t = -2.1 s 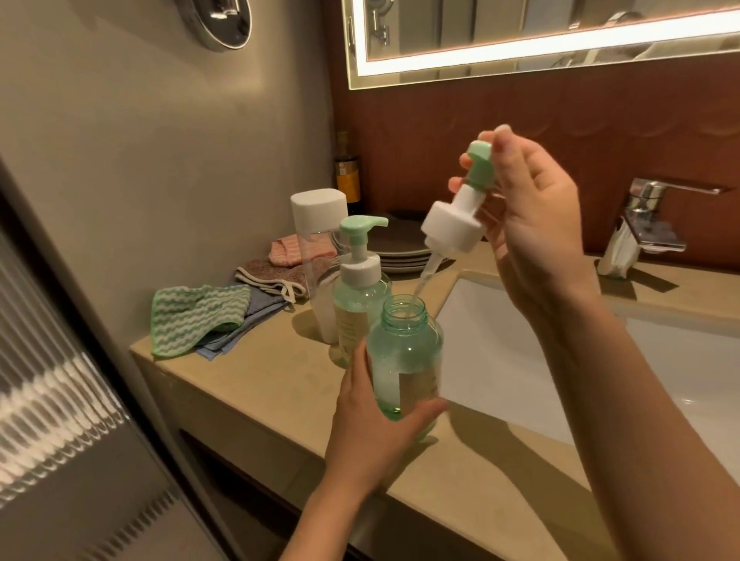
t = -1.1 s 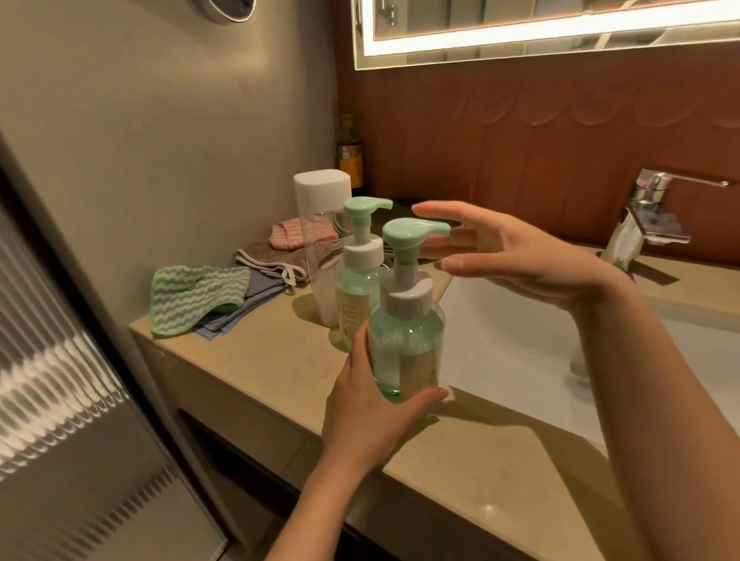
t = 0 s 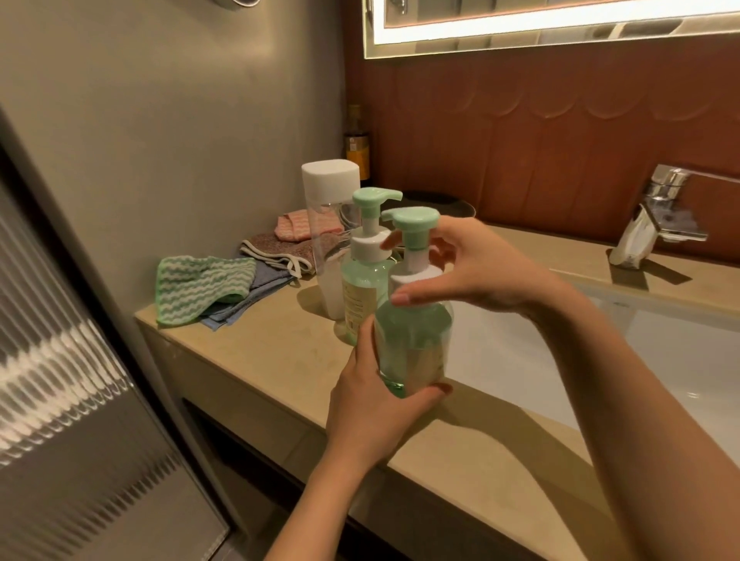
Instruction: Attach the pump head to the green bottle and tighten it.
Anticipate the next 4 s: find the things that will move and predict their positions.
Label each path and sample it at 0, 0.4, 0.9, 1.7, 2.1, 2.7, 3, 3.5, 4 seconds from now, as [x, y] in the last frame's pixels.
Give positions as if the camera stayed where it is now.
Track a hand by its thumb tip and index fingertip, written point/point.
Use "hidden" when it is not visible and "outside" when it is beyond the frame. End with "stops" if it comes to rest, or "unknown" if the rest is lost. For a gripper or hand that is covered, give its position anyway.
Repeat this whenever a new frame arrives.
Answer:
left hand: [452, 390]/[383, 309] [457, 388]/[381, 306] [453, 392]/[387, 308] [454, 392]/[379, 308] [450, 388]/[384, 327] [454, 388]/[379, 303] [453, 388]/[381, 312] stops
right hand: [388, 297]/[375, 240] [427, 285]/[396, 249] [392, 292]/[382, 235] [433, 304]/[396, 245] [401, 283]/[372, 241] [430, 288]/[398, 256] [429, 279]/[399, 245] [406, 295]/[385, 259] [391, 305]/[393, 253]

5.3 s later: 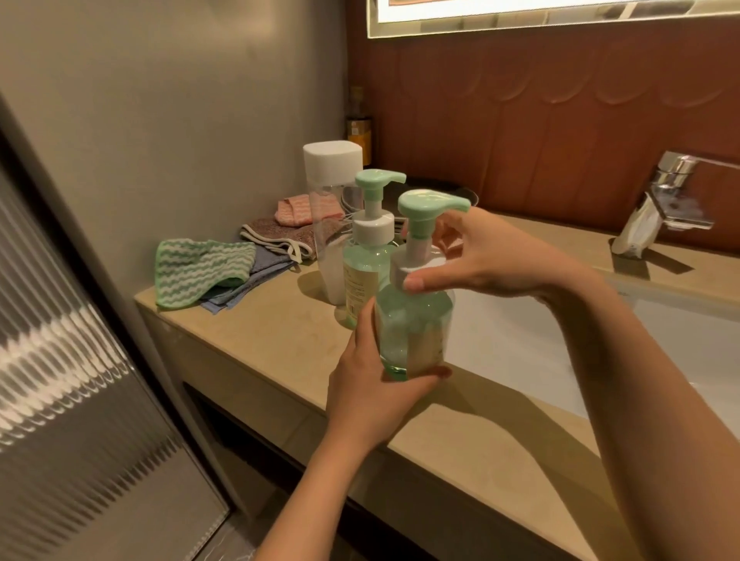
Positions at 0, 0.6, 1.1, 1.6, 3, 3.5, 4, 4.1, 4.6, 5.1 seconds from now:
left hand: [452, 374]/[384, 292] [452, 374]/[382, 291] [446, 373]/[391, 323] [453, 370]/[377, 293] stops
right hand: [399, 284]/[391, 237] [412, 270]/[394, 226] [394, 275]/[383, 229] [402, 287]/[402, 238] [421, 270]/[391, 219] [411, 245]/[380, 221] [380, 263]/[389, 235] [403, 250]/[377, 233] [391, 252]/[378, 231] [379, 280]/[385, 228]

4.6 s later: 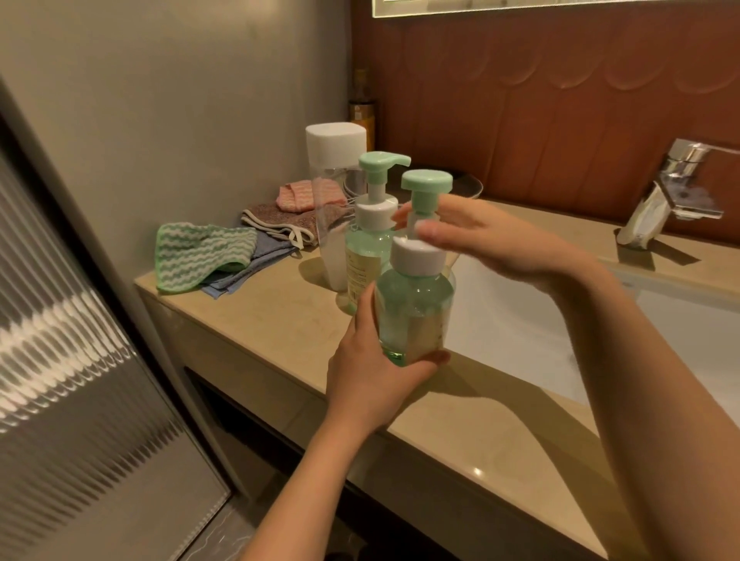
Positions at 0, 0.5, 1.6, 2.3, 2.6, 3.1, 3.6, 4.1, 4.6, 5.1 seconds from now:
right hand: [395, 235]/[382, 214] [382, 263]/[389, 210] [384, 255]/[392, 218] [364, 241]/[396, 217] [388, 245]/[383, 204] [379, 255]/[413, 235] [388, 259]/[407, 224] [388, 264]/[404, 236] [380, 258]/[414, 231] [403, 253]/[388, 225]

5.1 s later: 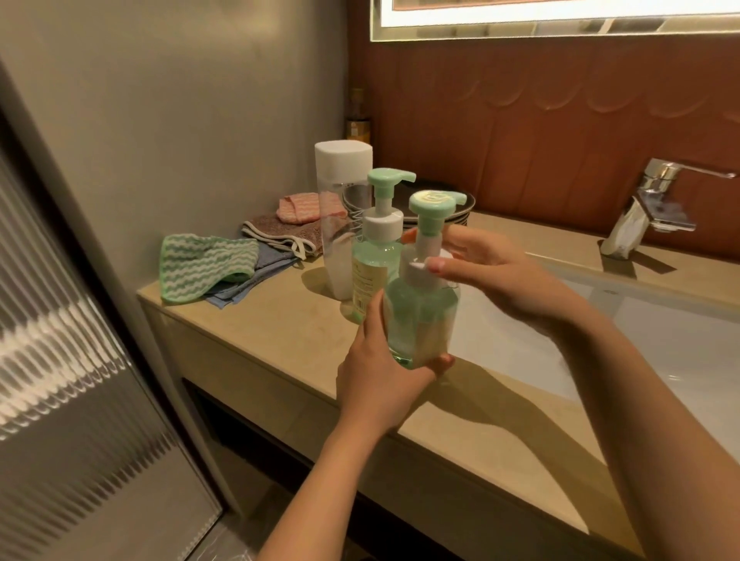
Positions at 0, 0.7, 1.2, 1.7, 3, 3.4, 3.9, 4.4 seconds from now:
green and white pump head: [429, 239] [428, 241] [429, 240] [425, 239] [309, 219] [295, 205] [290, 203] [284, 198]
translucent green soap bottle: [420, 322] [420, 323] [419, 322] [417, 320] [315, 292] [303, 276] [298, 279] [291, 272]
green pump soap bottle: [378, 256] [378, 256] [378, 256] [378, 256] [381, 258] [371, 261] [357, 263] [348, 262]
left hand: [452, 359]/[383, 284] [453, 359]/[383, 285] [453, 358]/[380, 285] [449, 358]/[380, 283] [349, 317]/[286, 279] [333, 297]/[274, 264] [327, 309]/[250, 256] [335, 313]/[262, 257]
right hand: [416, 262]/[398, 237] [412, 262]/[392, 230] [383, 264]/[422, 240] [394, 274]/[381, 249] [370, 290]/[395, 225] [349, 290]/[386, 229] [332, 295]/[375, 237] [321, 294]/[369, 244]

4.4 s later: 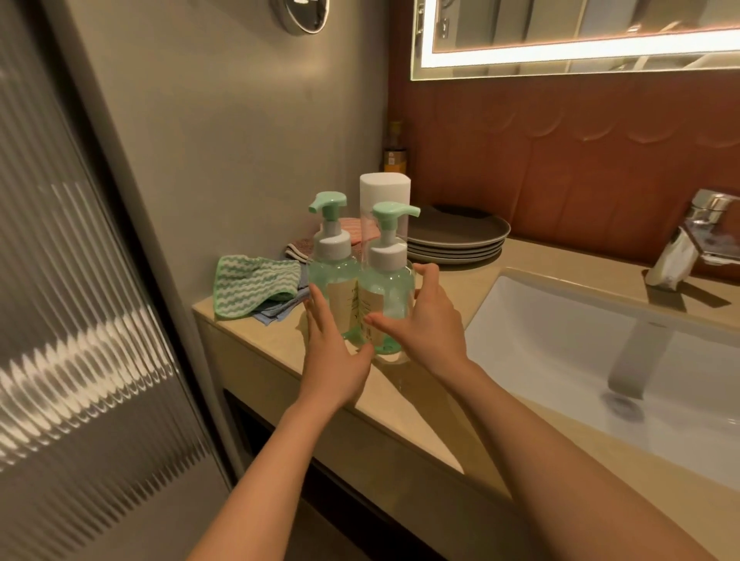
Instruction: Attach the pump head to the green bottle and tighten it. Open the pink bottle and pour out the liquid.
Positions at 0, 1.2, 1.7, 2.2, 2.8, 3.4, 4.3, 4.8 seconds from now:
left hand: [373, 335]/[309, 279] outside outside outside unknown
right hand: [361, 316]/[408, 270] outside outside unknown

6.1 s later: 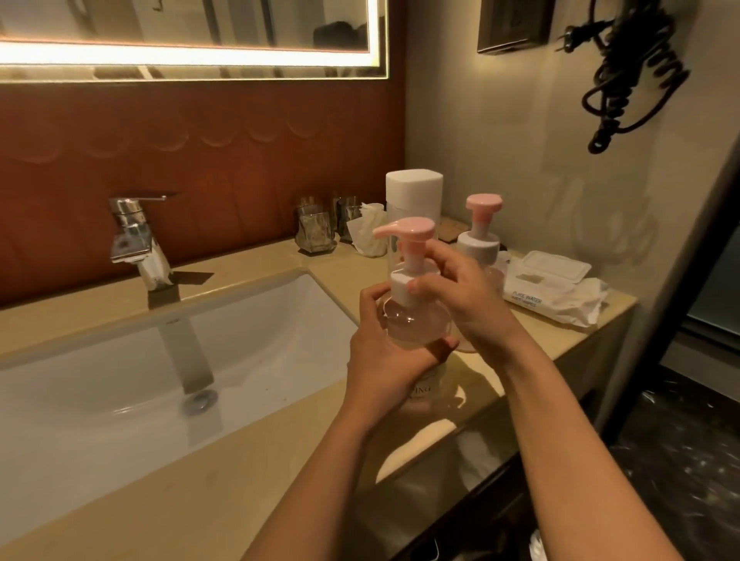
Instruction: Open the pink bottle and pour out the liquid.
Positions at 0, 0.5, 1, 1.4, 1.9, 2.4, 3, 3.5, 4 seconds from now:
translucent pink soap bottle: [417, 344] [416, 344] [416, 342] [413, 347] [415, 339] [416, 337] [418, 336] [418, 335] [418, 313]
pink and white pump head: [413, 260] [416, 259] [418, 258] [417, 258] [451, 184] [609, 202] [571, 302] hidden hidden
left hand: [459, 345]/[404, 286] [460, 346]/[404, 285] [460, 350]/[399, 279] [459, 349]/[402, 285] [459, 353]/[402, 284] [461, 352]/[400, 284] [462, 353]/[402, 283] [462, 349]/[399, 282] [462, 315]/[393, 256]
right hand: [387, 276]/[393, 239] [393, 288]/[412, 236] [399, 284]/[415, 231] [377, 291]/[435, 199] [416, 204]/[477, 124] [596, 201]/[676, 152] [546, 294]/[601, 283] [506, 295]/[510, 292] [465, 254]/[484, 222]

